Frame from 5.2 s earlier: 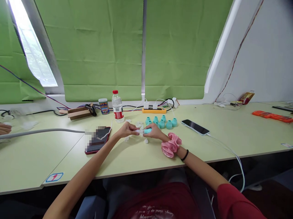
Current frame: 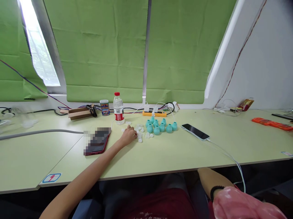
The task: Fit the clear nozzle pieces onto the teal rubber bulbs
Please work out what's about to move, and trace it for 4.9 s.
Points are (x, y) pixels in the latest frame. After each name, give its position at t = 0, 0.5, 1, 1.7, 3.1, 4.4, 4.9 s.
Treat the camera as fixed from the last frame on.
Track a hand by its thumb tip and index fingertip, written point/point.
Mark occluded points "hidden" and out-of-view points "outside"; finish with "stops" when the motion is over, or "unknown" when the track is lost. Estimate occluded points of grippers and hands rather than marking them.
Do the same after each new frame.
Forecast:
clear nozzle tube: hidden hidden hidden hidden (141, 139) (144, 132) (144, 130)
left hand: (137, 135)/(136, 135) (136, 135)/(140, 132) (136, 136)/(141, 134) (136, 136)/(139, 134) (136, 134)/(136, 134) (141, 133)/(143, 130) (141, 132)/(143, 128)

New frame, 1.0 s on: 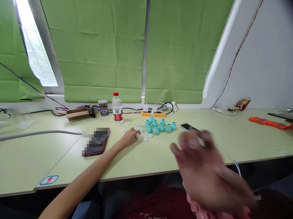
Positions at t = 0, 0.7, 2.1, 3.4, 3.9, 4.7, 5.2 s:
clear nozzle tube: hidden hidden (140, 139) (143, 132) (143, 130) (143, 130) (140, 129)
left hand: (135, 136)/(140, 134) (135, 136)/(139, 134) (136, 134)/(135, 134) (140, 133)/(142, 130) (141, 132)/(142, 128) (140, 130)/(142, 131) (137, 128)/(139, 129)
right hand: (198, 156)/(186, 141) (138, 135)/(138, 133) (141, 141)/(138, 139) (141, 134)/(143, 132) (141, 131)/(143, 131) (140, 132)/(139, 129) (151, 125)/(154, 121)

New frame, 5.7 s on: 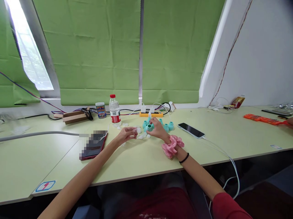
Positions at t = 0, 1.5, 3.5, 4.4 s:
teal rubber bulb: (150, 127) (146, 130) (146, 139) (146, 136)
clear nozzle tube: (138, 130) (140, 129) (140, 137) (141, 128)
left hand: (136, 132)/(138, 130) (137, 127)/(139, 123) (138, 140)/(139, 138) (136, 127)/(139, 128)
right hand: (148, 130)/(149, 126) (155, 143)/(155, 149) (142, 137)/(145, 140) (141, 129)/(140, 133)

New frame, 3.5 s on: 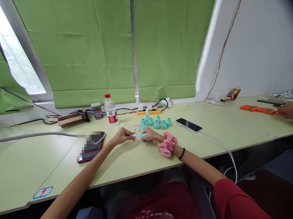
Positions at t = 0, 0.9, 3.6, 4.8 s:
teal rubber bulb: (144, 137) (143, 135) (152, 115) (152, 117)
clear nozzle tube: (138, 136) (138, 127) (154, 112) (154, 113)
white nozzle tip: hidden (136, 124) (155, 109) (155, 110)
left hand: (135, 139)/(137, 137) (133, 127)/(136, 127) (126, 146)/(130, 136) (130, 125)/(128, 122)
right hand: (140, 135)/(143, 138) (138, 128)/(137, 132) (153, 108)/(153, 108) (153, 112)/(155, 112)

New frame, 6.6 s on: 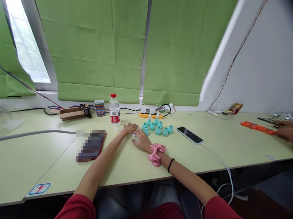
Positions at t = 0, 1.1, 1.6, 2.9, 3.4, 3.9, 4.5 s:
left hand: (137, 129)/(137, 126) (128, 134)/(132, 130) (131, 140)/(134, 130) (133, 137)/(135, 136) (131, 137)/(133, 136) (134, 136)/(135, 137) (135, 136)/(137, 133)
right hand: (133, 139)/(133, 133) (132, 139)/(130, 132) (136, 139)/(133, 135) (140, 137)/(137, 136) (144, 139)/(142, 138) (140, 132)/(141, 132) (138, 134)/(139, 135)

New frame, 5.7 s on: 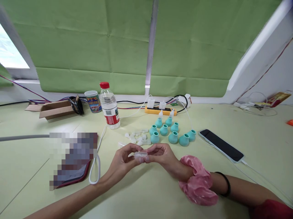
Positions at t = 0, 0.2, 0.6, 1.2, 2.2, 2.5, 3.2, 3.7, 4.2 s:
teal rubber bulb: (155, 138) (155, 138) (155, 138) (155, 138) (155, 153) (155, 157) (151, 165) (133, 172) (130, 166)
clear nozzle tube: (141, 156) (141, 156) (140, 158) (136, 154) (140, 152) (142, 155) (138, 155) (140, 165) (140, 159)
white nozzle tip: hidden hidden hidden hidden hidden (148, 141) (148, 141) (148, 140) (147, 154)
left hand: (144, 158)/(142, 152) (144, 162)/(145, 149) (143, 162)/(147, 154) (141, 158)/(139, 149) (140, 153)/(140, 148) (143, 160)/(143, 151) (141, 159)/(143, 154) (144, 170)/(143, 171) (143, 164)/(142, 166)
right hand: (146, 159)/(146, 154) (147, 161)/(147, 154) (147, 163)/(144, 154) (153, 138)/(159, 135) (153, 155)/(150, 150) (153, 156)/(149, 153) (145, 179)/(139, 162) (147, 144)/(152, 143) (152, 159)/(147, 156)

